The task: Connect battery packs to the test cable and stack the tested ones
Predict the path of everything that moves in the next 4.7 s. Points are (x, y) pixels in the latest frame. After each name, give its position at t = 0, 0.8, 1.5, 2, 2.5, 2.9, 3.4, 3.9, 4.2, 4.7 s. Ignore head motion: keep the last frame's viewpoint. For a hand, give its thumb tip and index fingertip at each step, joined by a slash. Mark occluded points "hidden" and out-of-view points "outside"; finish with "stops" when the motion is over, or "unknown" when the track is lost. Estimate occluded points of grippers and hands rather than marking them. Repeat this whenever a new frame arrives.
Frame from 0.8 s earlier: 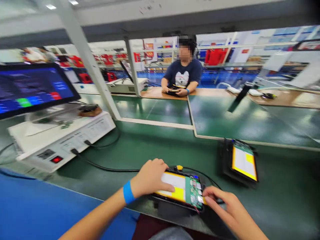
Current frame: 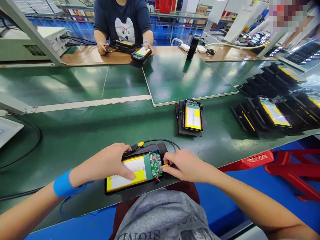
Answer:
open battery pack with yellow-edged cell: (133, 171) hidden hidden (198, 109) (201, 111) (198, 112) stops
black test cable with yellow plugs: (141, 144) (144, 141) (147, 137) (176, 141) (146, 141) (142, 143) stops
right hand: (163, 169)/(167, 166) (165, 191)/(171, 185) (168, 169)/(170, 169) (167, 169)/(169, 169) (169, 162)/(178, 169) (170, 157)/(177, 166) (171, 159)/(178, 166) (170, 159)/(179, 166) (169, 159)/(178, 165) (169, 162)/(168, 159)

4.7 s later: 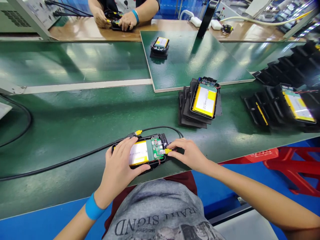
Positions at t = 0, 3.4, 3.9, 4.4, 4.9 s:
open battery pack with yellow-edged cell: (142, 152) hidden hidden (133, 166) (138, 153)

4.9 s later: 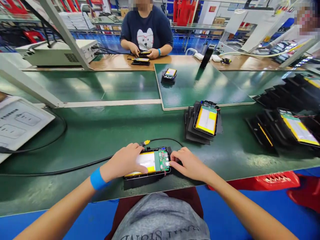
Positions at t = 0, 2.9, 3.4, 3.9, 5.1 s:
open battery pack with yellow-edged cell: (147, 163) (210, 107) (211, 112) (207, 110) (208, 110)
black test cable with yellow plugs: (146, 142) (161, 154) (130, 119) stops
left hand: (148, 168)/(145, 151) (217, 105)/(210, 110) (210, 107)/(201, 107) (206, 107)/(203, 114) unknown
right hand: (170, 163)/(173, 164) (177, 159)/(176, 157) (231, 107)/(224, 106) unknown

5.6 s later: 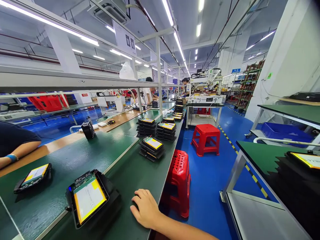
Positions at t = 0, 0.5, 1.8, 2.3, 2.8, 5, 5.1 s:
open battery pack with yellow-edged cell: (89, 198) (89, 198) (89, 198) (92, 203) (113, 185) (137, 161) (137, 161)
right hand: (132, 208)/(131, 202) (138, 204)/(135, 203) (134, 205)/(136, 202) (105, 179)/(95, 196) (119, 169)/(111, 180) unknown

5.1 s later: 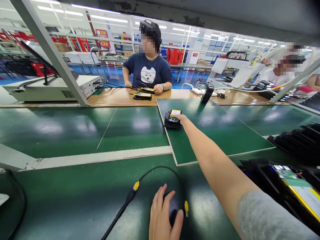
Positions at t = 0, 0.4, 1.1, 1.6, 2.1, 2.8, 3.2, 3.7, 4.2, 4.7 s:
open battery pack with yellow-edged cell: hidden (170, 190) outside outside outside stops
black test cable with yellow plugs: (136, 186) (136, 186) (139, 184) (156, 215) (163, 227) (162, 226) (162, 224) stops
left hand: (175, 208)/(174, 193) outside/(141, 217) outside outside outside outside outside outside outside outside

